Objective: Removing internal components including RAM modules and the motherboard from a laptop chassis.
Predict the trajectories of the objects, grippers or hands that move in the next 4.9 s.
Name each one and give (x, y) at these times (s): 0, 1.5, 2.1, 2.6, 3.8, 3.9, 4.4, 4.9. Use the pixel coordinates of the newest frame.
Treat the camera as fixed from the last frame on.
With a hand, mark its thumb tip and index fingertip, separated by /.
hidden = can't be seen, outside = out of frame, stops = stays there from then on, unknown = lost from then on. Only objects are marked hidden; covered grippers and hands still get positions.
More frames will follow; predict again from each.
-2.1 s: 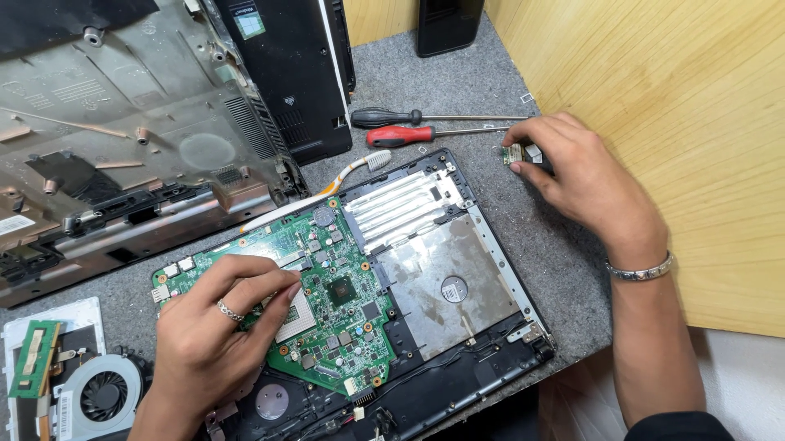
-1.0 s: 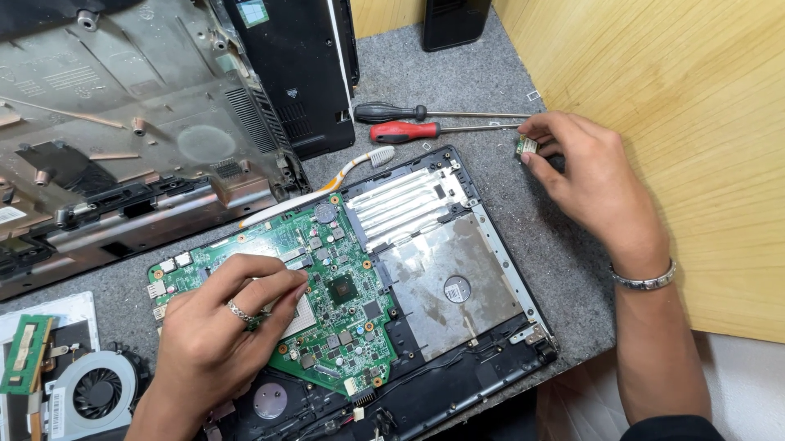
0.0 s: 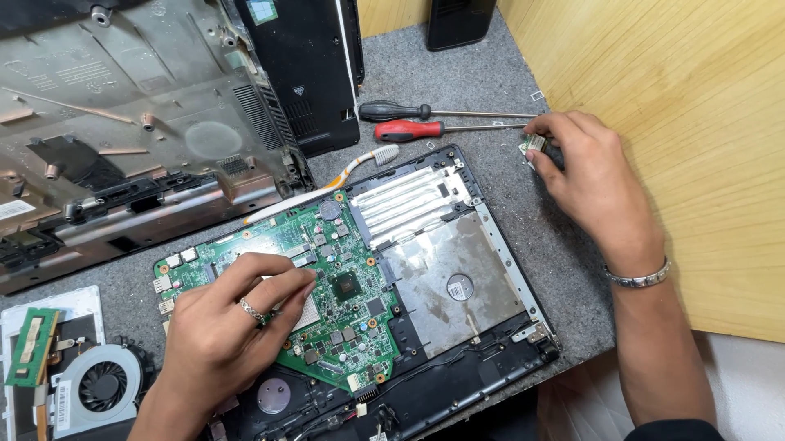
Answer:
left hand: (303, 286)/(307, 277) (262, 263)/(268, 260) (268, 266)/(272, 259) (262, 265)/(265, 259) (203, 300)/(216, 254) (211, 310)/(223, 253) (207, 297)/(217, 260) (208, 298)/(200, 272)
right hand: (530, 155)/(529, 134) (537, 174)/(536, 158) (535, 165)/(539, 157) (534, 152)/(537, 144) (399, 304)/(370, 261) (392, 298)/(371, 258) (397, 292)/(373, 252) (400, 291)/(380, 249)

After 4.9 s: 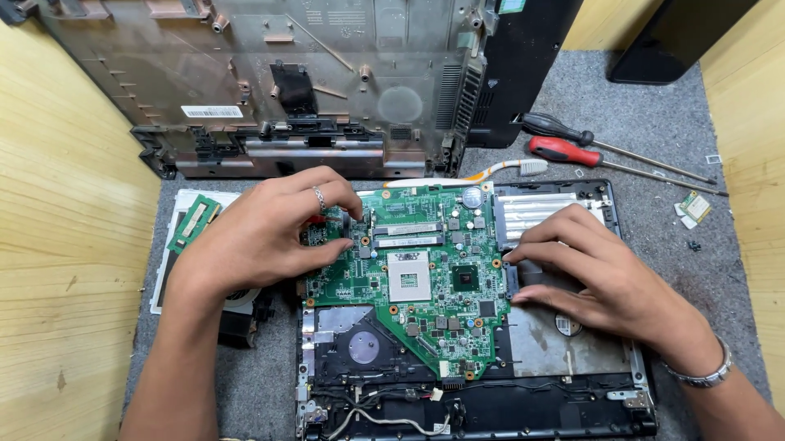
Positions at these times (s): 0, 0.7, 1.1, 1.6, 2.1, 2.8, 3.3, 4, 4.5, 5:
green laptop motherboard: (411, 267) (418, 264) (420, 253) (458, 263) (499, 234) (532, 176) (417, 74) (348, 133) (355, 139) (363, 147)
left hand: (348, 243)/(353, 218) (353, 236)/(356, 218) (349, 223)/(350, 202) (382, 241)/(379, 231) (339, 183)/(336, 177) (229, 115)/(265, 145) (217, 122)/(248, 125) (299, 141)/(297, 199) (314, 149)/(276, 214) (320, 155)/(287, 211)
right hand: (517, 303)/(513, 257) (534, 292)/(529, 247) (545, 290)/(536, 242) (553, 261)/(535, 252) (591, 218)/(595, 238) (629, 210)/(619, 190) (533, 110)/(524, 106) (453, 175)/(438, 140) (531, 285)/(521, 260) (511, 286)/(513, 277)

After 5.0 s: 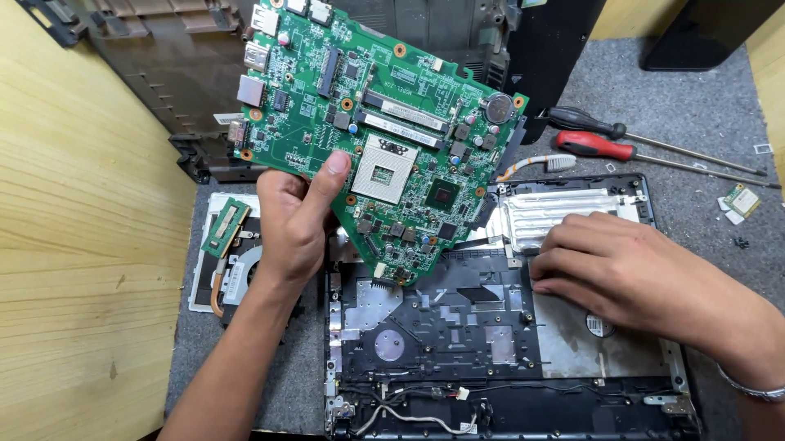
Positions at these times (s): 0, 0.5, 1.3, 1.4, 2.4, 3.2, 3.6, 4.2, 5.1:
green laptop motherboard: (386, 151) (385, 149) (349, 143) (350, 147) (360, 132) (348, 112) (375, 61) (390, 61) (388, 72)
left hand: (344, 159)/(314, 214) (341, 159)/(315, 207) (308, 155)/(283, 210) (308, 159)/(286, 212) (317, 156)/(297, 221) (294, 148)/(275, 212) (241, 118)/(193, 55) (287, 123)/(222, 55) (285, 125)/(254, 74)
right hand: (538, 287)/(540, 278) (541, 291)/(549, 280) outside/(758, 251) outside/(757, 246) (616, 224)/(607, 211) (459, 155)/(457, 129) (484, 87)/(500, 87) (485, 82)/(515, 96) (477, 102)/(524, 74)

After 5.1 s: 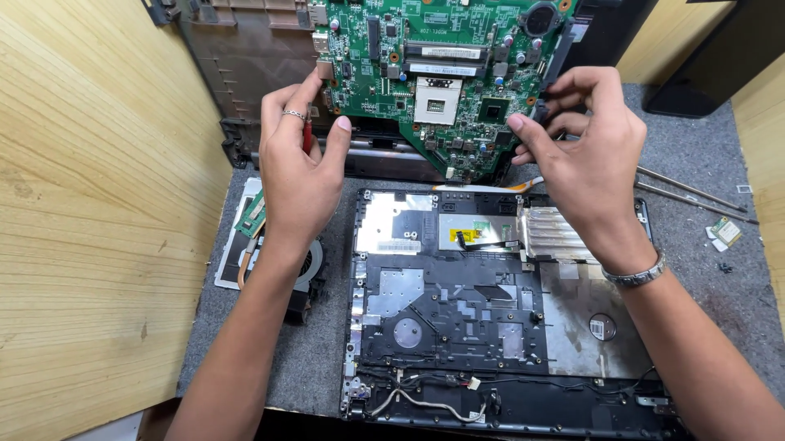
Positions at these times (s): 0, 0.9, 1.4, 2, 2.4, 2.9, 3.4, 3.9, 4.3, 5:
green laptop motherboard: (439, 81) (441, 70) (441, 70) (430, 58) (428, 49) (431, 41) (432, 36) (431, 46) (430, 60) (434, 53)
small red-handled screwdriver: (307, 136) (309, 135) (300, 133) (288, 129) (281, 126) (287, 129) (292, 128) (297, 130) stops
left hand: (341, 117)/(320, 70) (347, 118)/(311, 59) (339, 113)/(313, 55) (326, 107)/(298, 47) (317, 107)/(288, 38) (322, 113)/(292, 39) (331, 113)/(293, 38) (335, 115)/(292, 39) (328, 112)/(302, 49) (328, 114)/(301, 48)
right hand: (511, 116)/(555, 95) (528, 106)/(562, 71) (522, 109)/(555, 93) (526, 97)/(550, 82) (529, 86)/(556, 71) (543, 80)/(555, 56) (540, 88)/(553, 51) (538, 95)/(546, 63) (531, 93)/(534, 85) (533, 101)/(540, 68)

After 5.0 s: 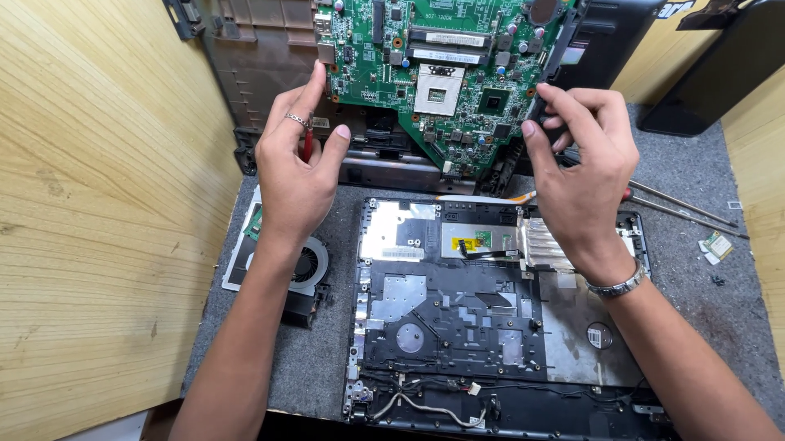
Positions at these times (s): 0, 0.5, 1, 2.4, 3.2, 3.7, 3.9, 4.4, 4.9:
green laptop motherboard: (442, 71) (441, 65) (443, 60) (439, 84) (443, 74) (442, 81) (442, 81) (443, 76) (446, 55)
left hand: (340, 125)/(318, 64) (339, 126)/(320, 65) (343, 128)/(320, 63) (337, 125)/(335, 87) (349, 135)/(341, 80) (345, 130)/(345, 91) (346, 131)/(343, 89) (347, 127)/(340, 86) (355, 131)/(344, 82)
right hand: (533, 118)/(540, 88) (527, 119)/(546, 74) (528, 114)/(553, 66) (520, 120)/(542, 95) (521, 119)/(547, 89) (520, 124)/(547, 92) (526, 123)/(551, 98) (526, 119)/(545, 119) (555, 91)/(564, 90)

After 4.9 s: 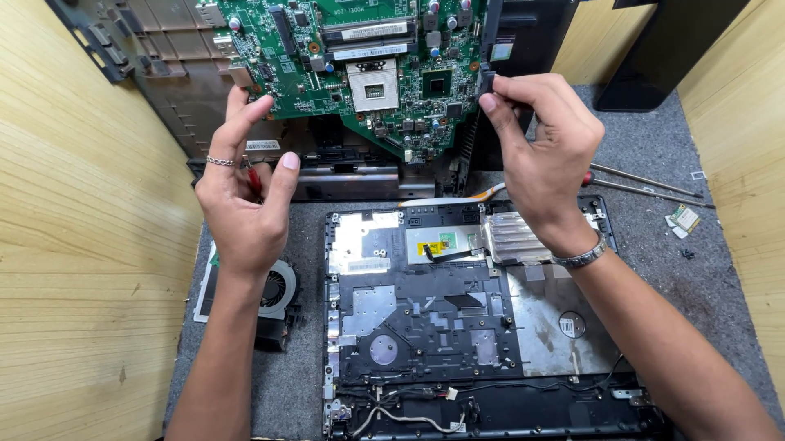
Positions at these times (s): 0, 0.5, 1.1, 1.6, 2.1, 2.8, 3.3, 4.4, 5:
green laptop motherboard: (368, 69) (371, 51) (342, 92) (257, 112) (260, 130) (264, 127) (264, 128) (255, 128) (255, 128)
small red-handled screwdriver: (254, 179) (256, 178) (208, 169) (149, 166) (166, 165) (163, 167) hidden hidden hidden
left hand: (291, 154)/(270, 108) (293, 159)/(271, 107) (228, 132)/(194, 95) (154, 133)/(125, 102) (172, 136)/(135, 102) (172, 137)/(163, 128) (180, 146)/(173, 139) (345, 182)/(333, 198) (416, 254)/(432, 245)
right hand: (485, 90)/(493, 89) (497, 68)/(502, 64) (459, 88)/(463, 83) (357, 142)/(357, 135) (349, 169)/(356, 165) (357, 155)/(358, 146) (356, 157)/(357, 148) (499, 244)/(487, 225) (504, 256)/(491, 245)

